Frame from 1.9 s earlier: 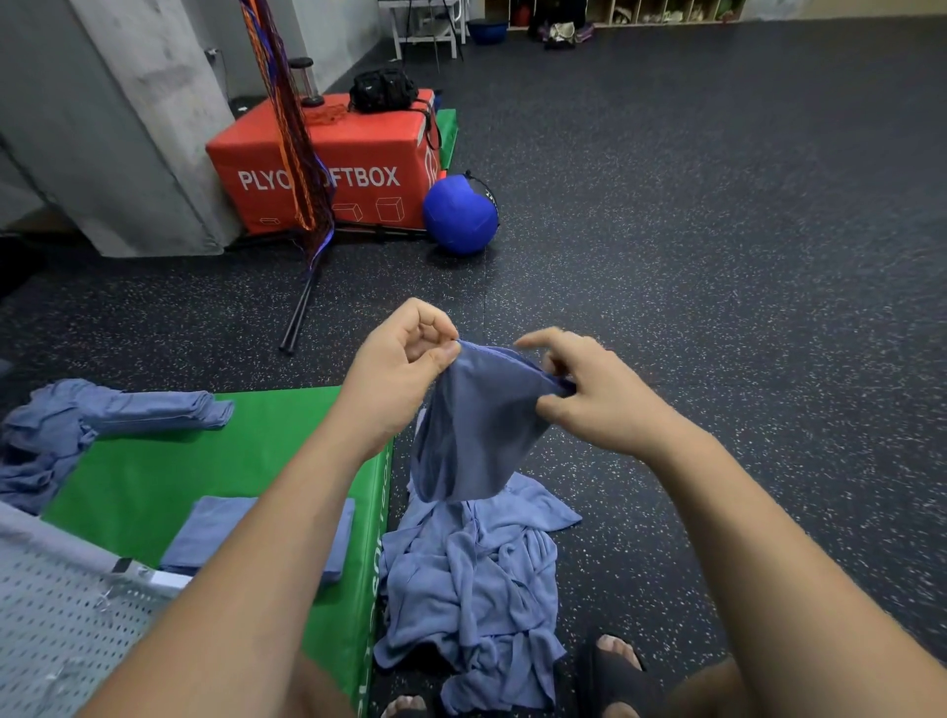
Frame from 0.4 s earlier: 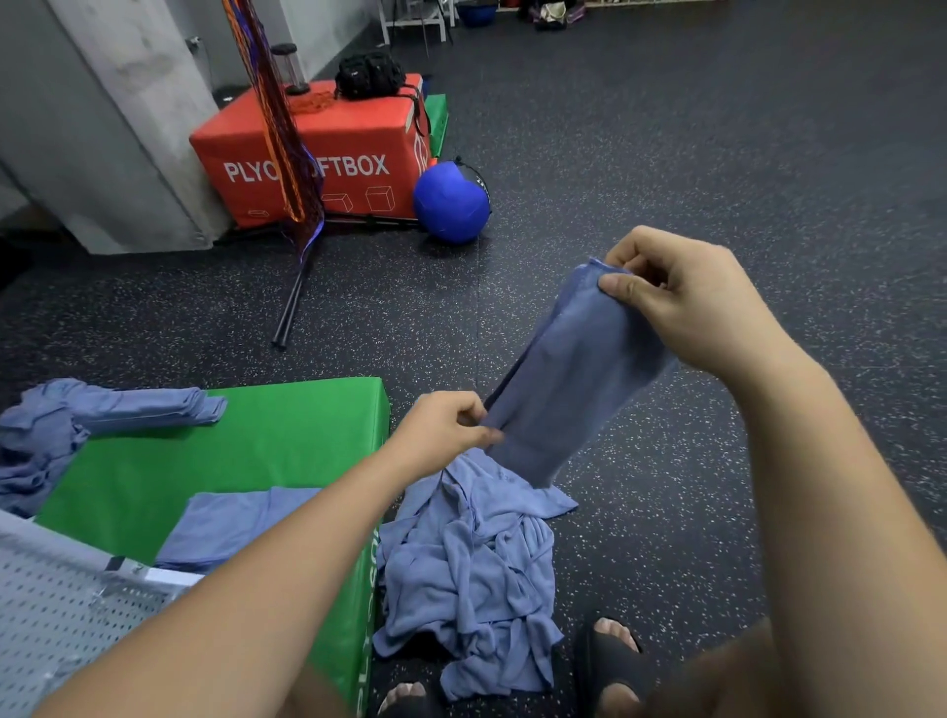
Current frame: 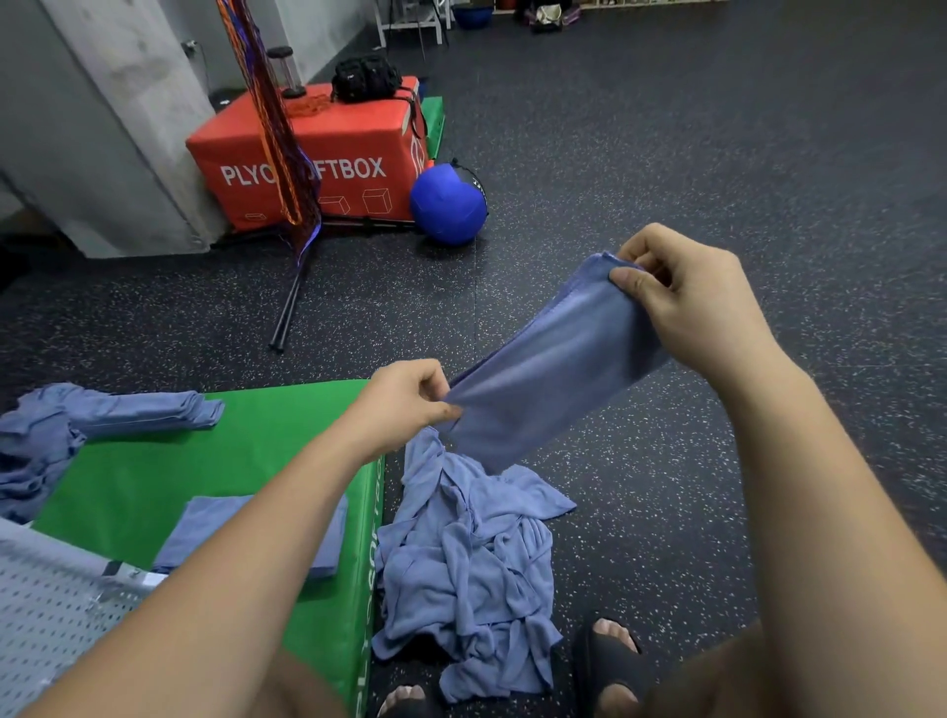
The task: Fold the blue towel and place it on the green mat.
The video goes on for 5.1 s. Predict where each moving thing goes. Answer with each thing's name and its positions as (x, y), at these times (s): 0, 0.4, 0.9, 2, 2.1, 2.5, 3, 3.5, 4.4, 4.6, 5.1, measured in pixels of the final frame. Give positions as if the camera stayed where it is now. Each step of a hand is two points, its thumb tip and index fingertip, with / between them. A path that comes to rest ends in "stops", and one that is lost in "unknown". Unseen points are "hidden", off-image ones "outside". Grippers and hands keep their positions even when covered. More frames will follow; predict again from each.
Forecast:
blue towel: (555, 366) (539, 362) (530, 337) (464, 409) (459, 406) (494, 393) (516, 349) (476, 346) (267, 448) (238, 478) (209, 524)
left hand: (457, 418)/(438, 410) (431, 412)/(441, 372) (416, 338)/(409, 341) (466, 356)/(438, 327) (454, 355)/(434, 318) (473, 362)/(452, 307) (516, 414)/(513, 404) (429, 343)/(436, 349) (262, 446)/(251, 453) (231, 484)/(217, 486) (189, 532)/(169, 516)
right hand: (621, 274)/(627, 273) (618, 277)/(621, 278) (638, 261)/(640, 261) (473, 350)/(489, 358) (463, 349)/(491, 354) (514, 331)/(529, 347) (554, 304)/(563, 317) (508, 284)/(511, 297) (304, 475)/(319, 449) (270, 498)/(280, 469) (252, 539)/(246, 524)

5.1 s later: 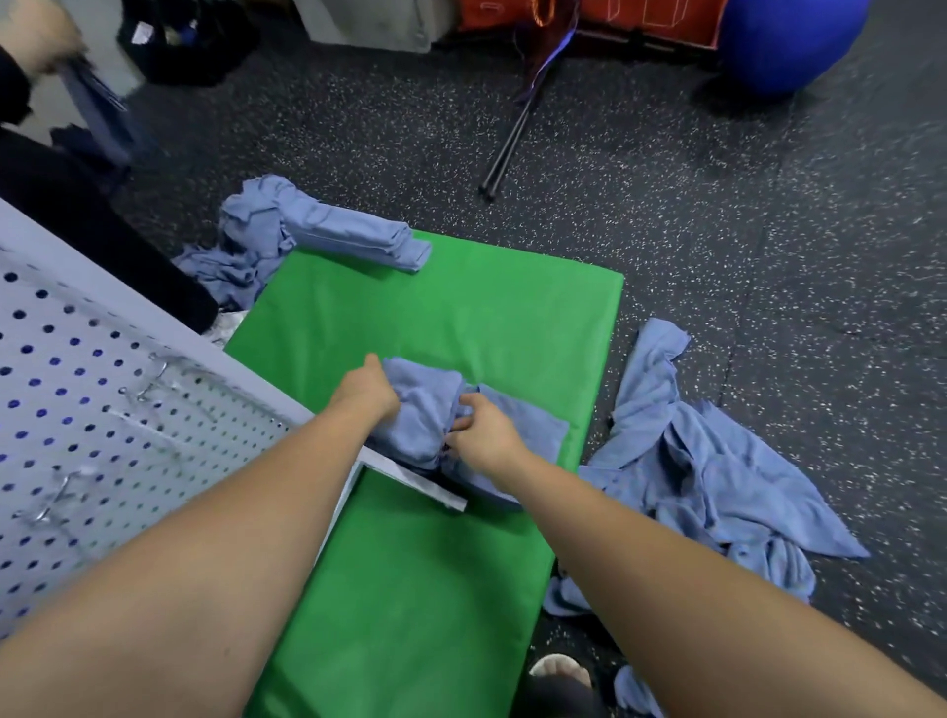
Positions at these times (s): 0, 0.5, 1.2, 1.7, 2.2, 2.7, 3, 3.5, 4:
blue towel: hidden hidden (643, 551) (700, 567) (900, 584) outside outside outside outside
left hand: (389, 400)/(370, 372) (566, 448)/(566, 428) (596, 532)/(602, 485) (715, 483)/(724, 480) outside outside outside outside outside
right hand: (455, 440)/(450, 417) (631, 494)/(619, 483) (673, 596)/(676, 574) (712, 510)/(707, 484) outside outside outside outside unknown

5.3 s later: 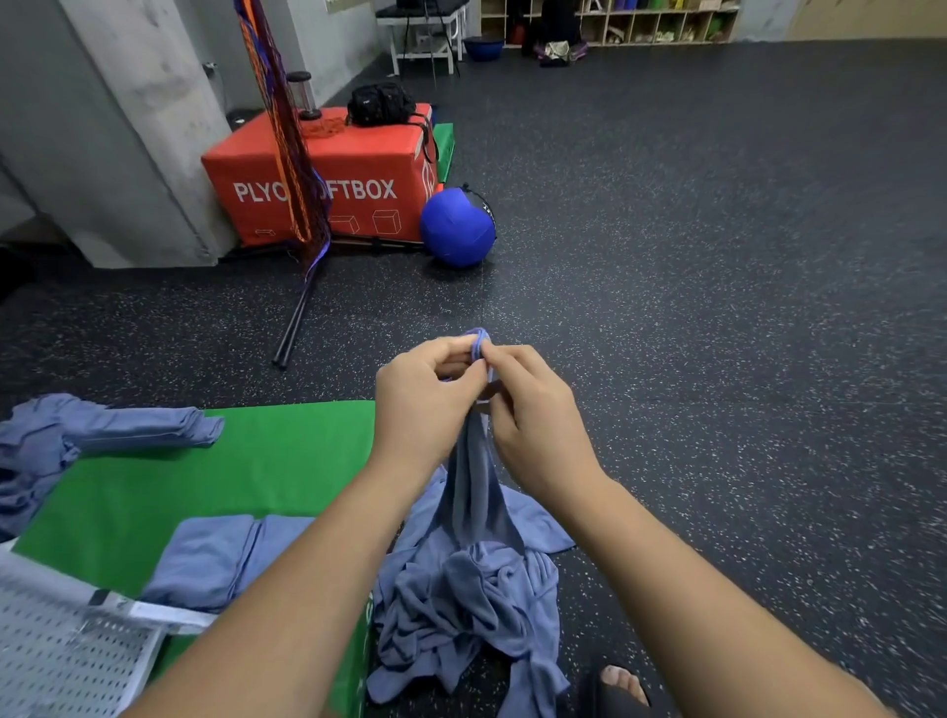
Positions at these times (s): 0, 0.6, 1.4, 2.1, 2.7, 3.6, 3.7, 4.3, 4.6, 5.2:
blue towel: (476, 466) (485, 456) (536, 447) (564, 440) (571, 410) (562, 450) (553, 463) (500, 511) (519, 463) (554, 434)
left hand: (479, 364)/(483, 340) (462, 379)/(480, 369) (512, 401)/(503, 383) (530, 428)/(532, 422) (497, 497)/(478, 498) (501, 475)/(450, 477) (505, 464)/(452, 469) (495, 449)/(478, 452) (491, 475)/(464, 471) (455, 420)/(444, 429)
right hand: (503, 389)/(482, 347) (497, 403)/(484, 368) (520, 344)/(536, 347) (559, 311)/(575, 314) (605, 282)/(618, 288) (617, 288)/(633, 294) (583, 322)/(599, 314) (496, 452)/(506, 449) (529, 410)/(536, 408) (571, 388)/(577, 390)

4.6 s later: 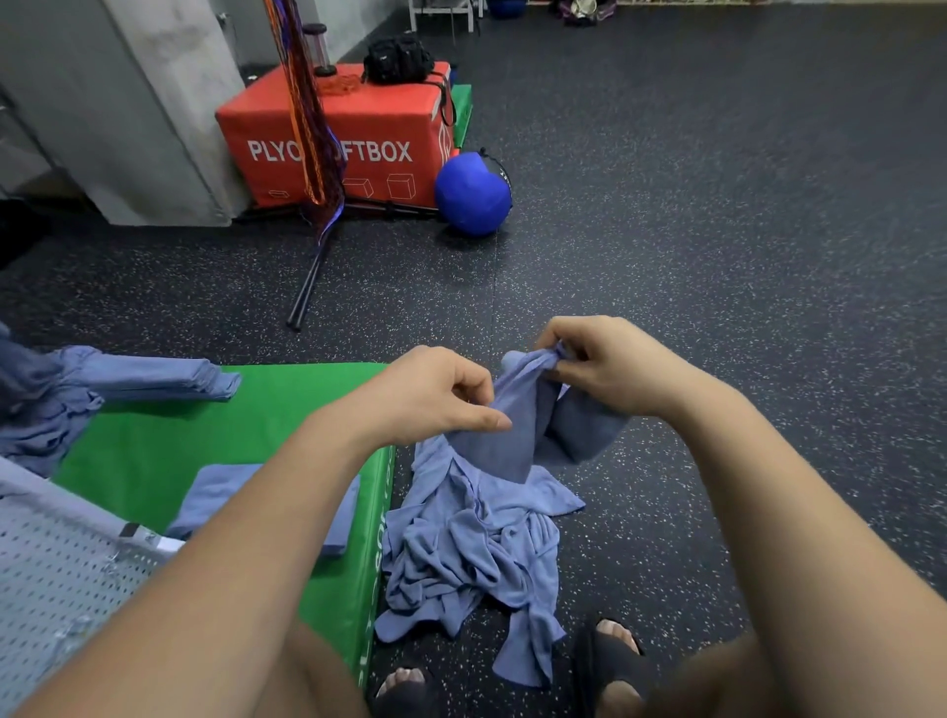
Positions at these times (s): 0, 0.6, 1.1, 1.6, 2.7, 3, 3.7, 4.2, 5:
blue towel: (533, 415) (567, 389) (522, 433) (492, 427) (497, 405) (508, 422) (554, 400) (521, 379) (539, 413)
left hand: (505, 425)/(479, 420) (472, 372)/(461, 380) (461, 355)/(459, 353) (449, 366)/(432, 341) (486, 358)/(496, 318) (491, 349)/(494, 306) (540, 359)/(499, 352) (470, 330)/(466, 325) (517, 394)/(508, 365)
right hand: (544, 366)/(551, 363) (586, 347)/(592, 348) (580, 348)/(578, 316) (531, 356)/(534, 310) (503, 354)/(513, 315) (506, 349)/(523, 352) (544, 312)/(564, 321) (556, 325)/(575, 323) (524, 322)/(535, 317)

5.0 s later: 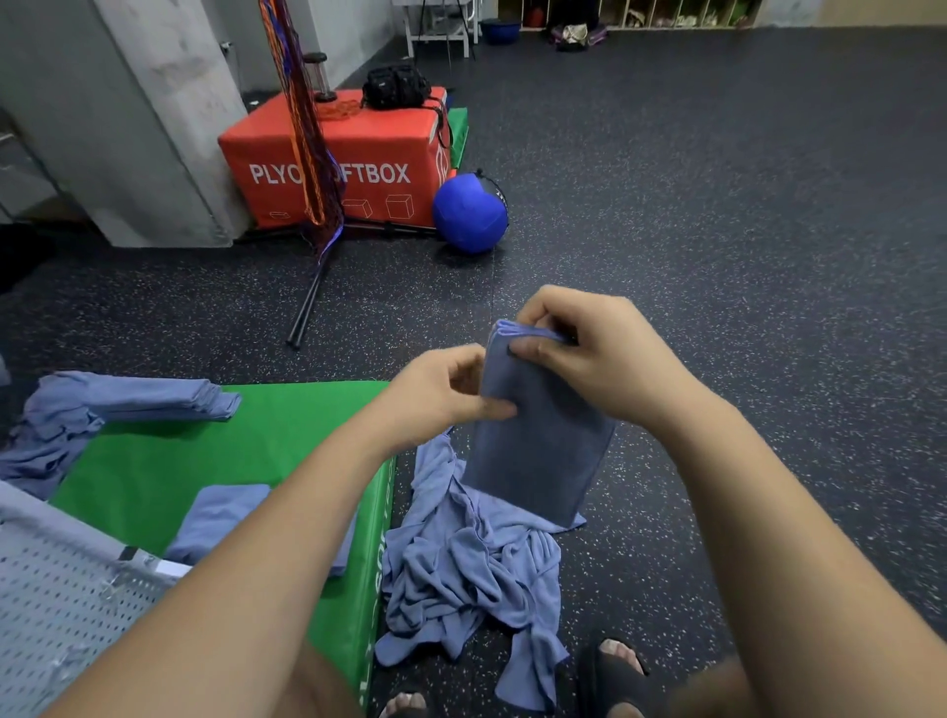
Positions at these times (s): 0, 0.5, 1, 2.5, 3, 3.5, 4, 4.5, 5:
blue towel: (536, 432) (566, 360) (528, 365) (448, 417) (364, 443) (233, 509) (229, 518) (214, 519) (214, 519)
left hand: (514, 413)/(505, 384) (470, 417)/(459, 403) (452, 338)/(444, 349) (440, 406)/(455, 364) (334, 425)/(324, 427) (224, 478)/(217, 467) (216, 504)/(201, 482) (363, 509)/(369, 499) (429, 579)/(431, 558)
right hand: (519, 344)/(530, 339) (633, 269)/(639, 270) (619, 288)/(635, 298) (470, 397)/(482, 388) (392, 409)/(397, 415) (272, 508)/(273, 503) (265, 522)/(270, 508) (411, 520)/(403, 517) (477, 579)/(483, 573)

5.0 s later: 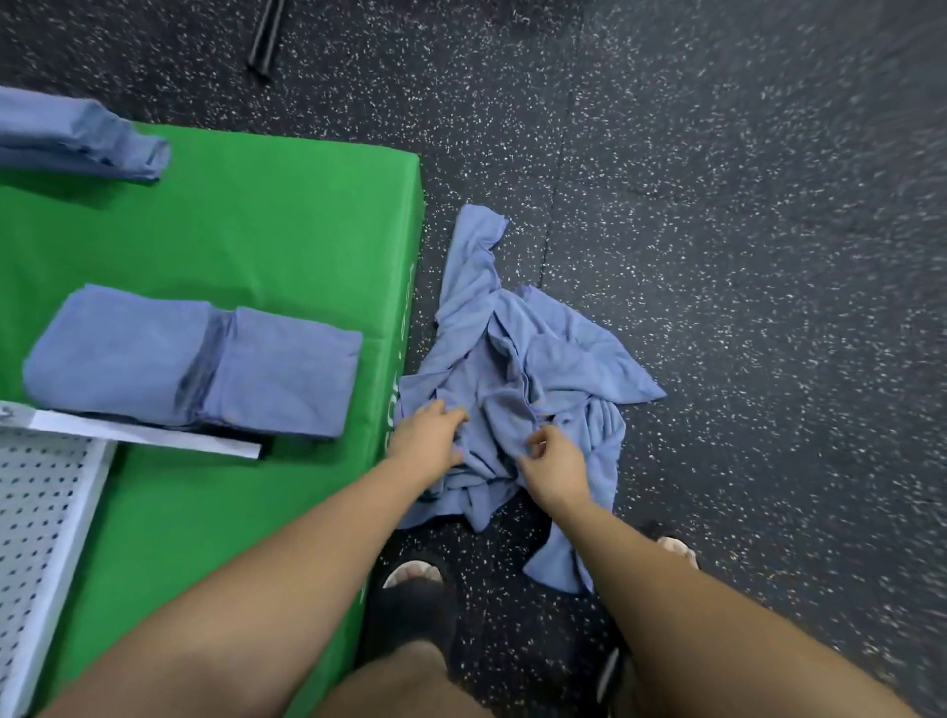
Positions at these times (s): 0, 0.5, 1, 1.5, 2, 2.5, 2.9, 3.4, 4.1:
blue towel: (488, 429) (479, 422) (495, 332) hidden hidden hidden outside outside outside
left hand: (457, 449)/(461, 422) (453, 394)/(453, 393) (512, 229)/(510, 226) unknown
right hand: (523, 461)/(530, 452) (497, 452)/(514, 412) (536, 342)/(556, 320) unknown

